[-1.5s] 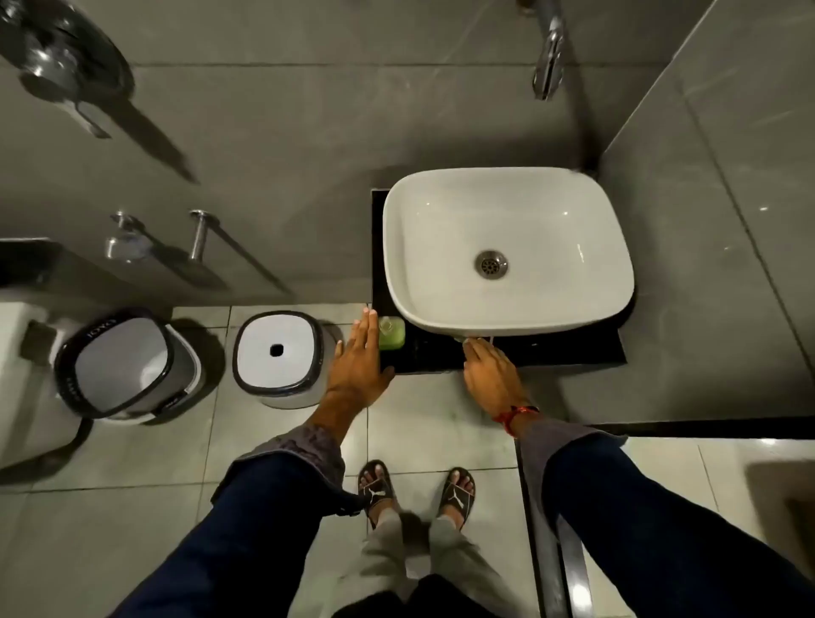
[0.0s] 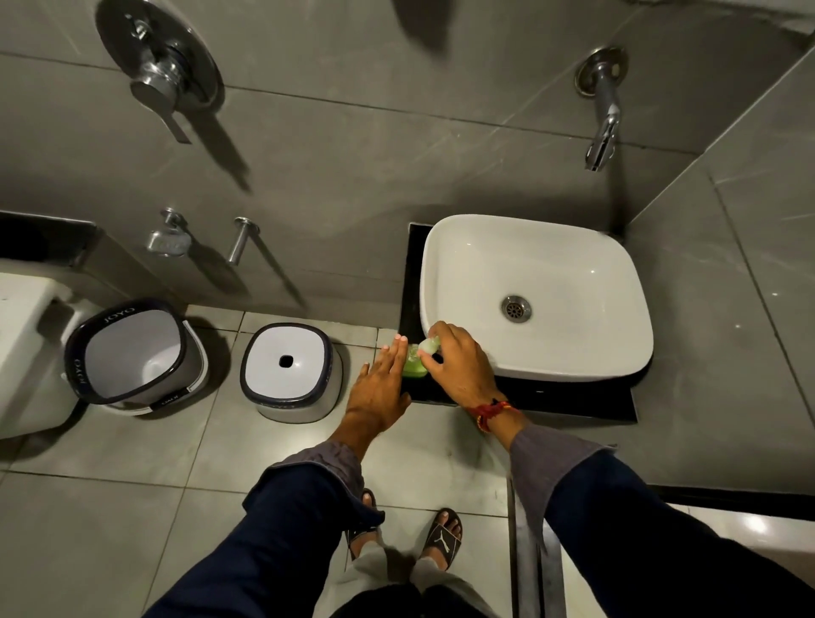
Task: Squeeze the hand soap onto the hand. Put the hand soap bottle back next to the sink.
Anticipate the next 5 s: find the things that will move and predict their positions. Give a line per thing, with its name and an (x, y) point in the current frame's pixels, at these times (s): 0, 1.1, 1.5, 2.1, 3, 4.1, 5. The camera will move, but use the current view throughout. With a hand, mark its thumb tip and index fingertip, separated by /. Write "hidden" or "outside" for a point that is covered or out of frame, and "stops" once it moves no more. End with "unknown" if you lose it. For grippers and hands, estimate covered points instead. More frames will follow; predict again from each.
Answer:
left hand: (407, 392)/(401, 337) (398, 383)/(398, 335) (398, 382)/(393, 337) (396, 383)/(391, 339) (395, 386)/(392, 338) (401, 382)/(391, 340) (402, 390)/(383, 340)
right hand: (422, 350)/(432, 339) (402, 351)/(423, 339) (399, 342)/(419, 344) (397, 344)/(417, 343) (407, 352)/(409, 342) (409, 368)/(418, 358) (411, 390)/(416, 355)

